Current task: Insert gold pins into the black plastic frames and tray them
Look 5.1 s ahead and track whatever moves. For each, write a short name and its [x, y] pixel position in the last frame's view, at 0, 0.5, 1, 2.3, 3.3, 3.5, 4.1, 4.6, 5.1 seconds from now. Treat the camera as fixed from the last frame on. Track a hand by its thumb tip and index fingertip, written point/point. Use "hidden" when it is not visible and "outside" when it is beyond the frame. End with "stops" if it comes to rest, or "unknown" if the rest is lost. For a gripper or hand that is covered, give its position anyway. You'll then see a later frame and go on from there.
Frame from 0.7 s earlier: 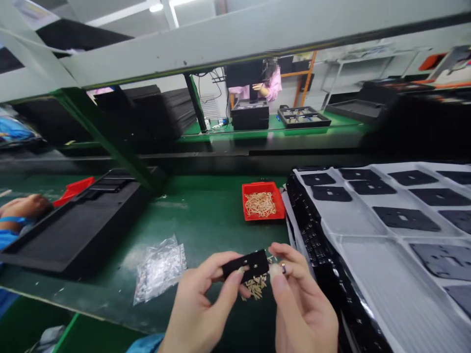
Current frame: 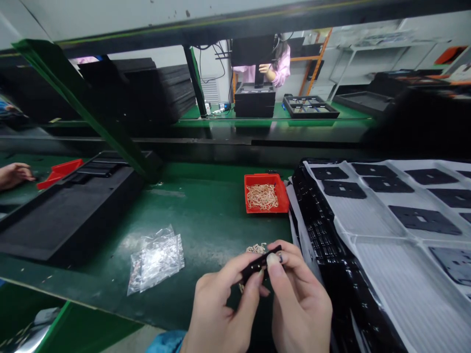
black plastic frame: [261, 265] [265, 267] [266, 271] [249, 291] [244, 290] [247, 301] [240, 321] [253, 318] [264, 313]
left hand: [257, 272]/[266, 258] [259, 272]/[270, 261] [244, 257]/[262, 266] [252, 263]/[244, 284] [227, 273]/[239, 299] [243, 308]/[249, 307] outside/[260, 329] outside/[256, 325] [259, 350]/[266, 330]
right hand: [270, 260]/[268, 266] [275, 262]/[272, 268] [283, 267]/[294, 253] [273, 287]/[268, 317] [268, 288]/[256, 291] [263, 290]/[258, 303] [270, 325]/[268, 318] [283, 311]/[265, 321] [283, 298]/[277, 321]

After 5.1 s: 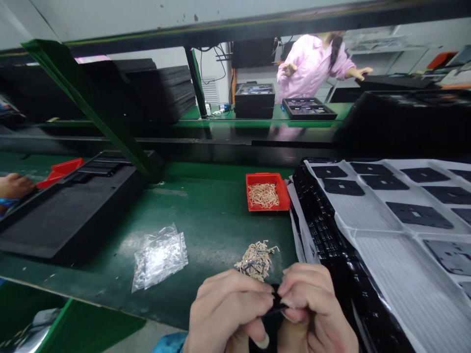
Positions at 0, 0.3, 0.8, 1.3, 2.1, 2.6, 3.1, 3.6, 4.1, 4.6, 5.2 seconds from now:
black plastic frame: [272, 300] [269, 311] [272, 319] [274, 300] [279, 325] [283, 326] [276, 315] [258, 312] outside [238, 351] outside
left hand: [270, 332]/[274, 316] [273, 340]/[280, 312] outside/[282, 335] [267, 304]/[273, 305] outside/[278, 352] outside/[276, 350] outside/[275, 333] [256, 302]/[271, 316] outside [239, 343]/outside [244, 344]/outside
right hand: [289, 288]/[284, 309] [290, 308]/[278, 306] [298, 322]/[282, 322] [293, 294]/[284, 314] [317, 350]/[303, 336] [320, 346]/[304, 338] [293, 311]/[290, 334] [262, 313]/[268, 326] [249, 344]/outside outside outside

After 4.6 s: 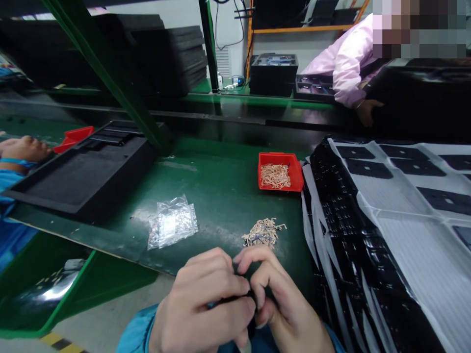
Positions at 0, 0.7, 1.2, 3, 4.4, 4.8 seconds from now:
black plastic frame: [250, 299] [258, 303] [250, 301] [274, 316] hidden hidden
left hand: [253, 292]/[254, 304] [261, 292]/[257, 302] [252, 297]/[263, 322] unknown
right hand: [260, 303]/[259, 311] [269, 314]/[268, 315] [258, 313]/[266, 324] [312, 339]/[296, 322] [263, 254]/[251, 263] [253, 286]/[247, 293]

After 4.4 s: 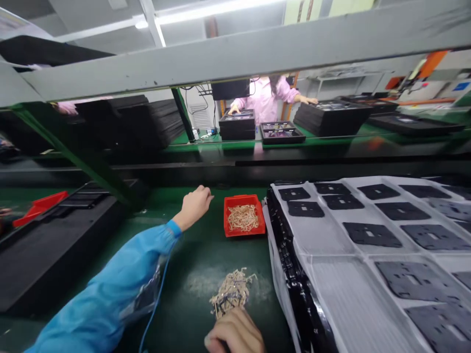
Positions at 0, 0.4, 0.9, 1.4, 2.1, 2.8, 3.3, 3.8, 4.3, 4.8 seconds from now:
small gold pin: hidden hidden hidden [222, 309] [221, 317] [199, 299] [190, 296] [181, 293] [162, 312] [166, 316]
left hand: [216, 201]/[213, 194] [210, 294]/[214, 294] [216, 301]/[222, 307] [210, 295]/[209, 304] [206, 293]/[211, 292] [191, 300]/[202, 291] [182, 300]/[197, 298] [171, 290]/[186, 290] [151, 322]/[165, 302] [164, 318]/[170, 306]
right hand: [219, 332]/[211, 347] outside outside [228, 320]/[224, 313] [225, 312]/[221, 323] [206, 301]/[196, 310] [194, 299]/[184, 307] [191, 297]/[178, 302] [167, 324]/[153, 323] [168, 322]/[155, 341]

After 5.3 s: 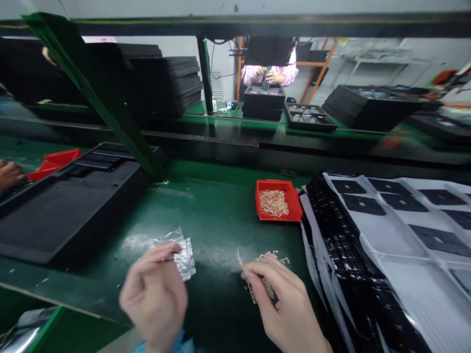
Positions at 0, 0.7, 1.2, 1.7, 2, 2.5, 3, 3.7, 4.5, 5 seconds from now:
black plastic frame: [364, 205] [364, 205] [367, 202] [289, 211] [257, 258] [260, 262] [261, 263] [267, 269] [260, 263] [248, 260]
small gold pin: [240, 261] [266, 341] [274, 298] [279, 271] [282, 259] [279, 257] [277, 256] hidden hidden hidden
right hand: [256, 270]/[245, 274] [276, 298]/[262, 318] unknown

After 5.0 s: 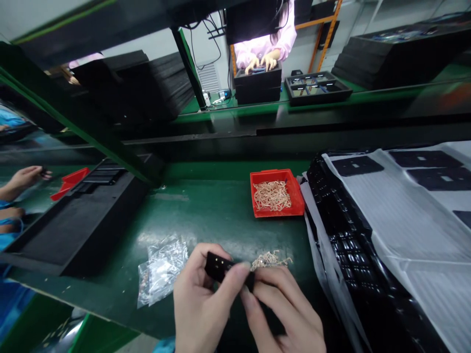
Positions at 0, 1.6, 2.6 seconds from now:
black plastic frame: [229, 272] [252, 346] [249, 344]
right hand: [251, 289]/[244, 299] outside [269, 335]/[257, 351]

